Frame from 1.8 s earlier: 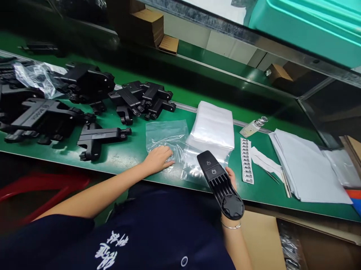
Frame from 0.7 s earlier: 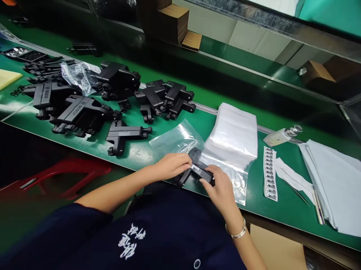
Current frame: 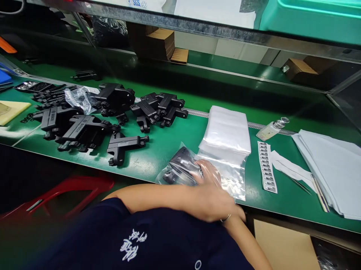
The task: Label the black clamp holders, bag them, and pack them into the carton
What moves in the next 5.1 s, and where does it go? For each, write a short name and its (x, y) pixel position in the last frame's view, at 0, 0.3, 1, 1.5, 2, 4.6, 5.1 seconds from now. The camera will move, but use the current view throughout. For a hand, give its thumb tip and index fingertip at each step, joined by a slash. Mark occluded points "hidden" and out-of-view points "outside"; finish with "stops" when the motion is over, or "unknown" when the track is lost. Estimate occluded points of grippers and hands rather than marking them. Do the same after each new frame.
black clamp holder: (183, 168) (209, 186) (208, 193) outside outside hidden hidden
clear plastic bag: (186, 170) (213, 190) (209, 194) outside outside hidden hidden
left hand: (226, 209)/(235, 214) (208, 182)/(224, 176) (205, 187)/(208, 155) (288, 263)/(335, 255) (257, 213)/(262, 207) unknown
right hand: (191, 173)/(191, 165) (206, 182)/(198, 173) (208, 169)/(205, 166) outside outside unknown

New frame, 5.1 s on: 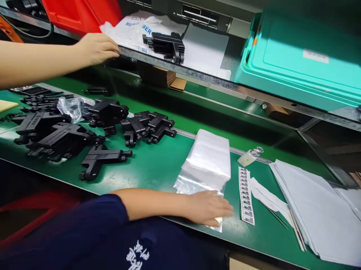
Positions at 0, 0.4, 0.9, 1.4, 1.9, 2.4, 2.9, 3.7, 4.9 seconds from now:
clear plastic bag: (201, 191) (201, 191) (199, 191) (196, 188) (161, 169) (154, 169) (162, 172) (155, 170) (199, 173)
open cardboard carton: (251, 265) (251, 265) (251, 265) (251, 265) (251, 265) hidden hidden hidden outside
left hand: (218, 226)/(230, 214) (188, 192)/(196, 182) (184, 172)/(184, 163) (183, 161)/(182, 166) (152, 160)/(153, 160) (137, 158)/(138, 156) (147, 165)/(147, 155) (99, 154)/(104, 142) (251, 264)/outside

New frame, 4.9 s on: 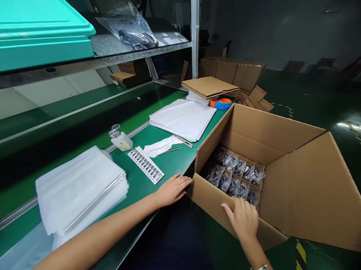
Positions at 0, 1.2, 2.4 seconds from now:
open cardboard carton: (251, 180) (237, 174) (237, 174)
left hand: (183, 192)/(193, 183) (191, 191)/(200, 179) (191, 180)/(197, 178)
right hand: (224, 203)/(232, 201) (213, 95)/(214, 93) (208, 87)/(209, 89)

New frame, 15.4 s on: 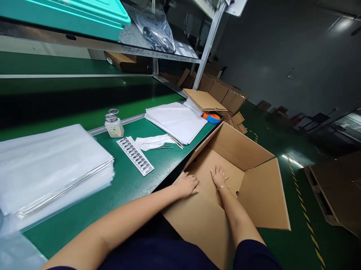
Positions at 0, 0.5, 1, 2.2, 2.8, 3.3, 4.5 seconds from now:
flat cardboard sheet: (219, 180) (218, 180) (210, 180) stops
right hand: (212, 170)/(216, 165) (198, 167)/(202, 161) (219, 155)/(219, 151) (181, 127)/(180, 130) stops

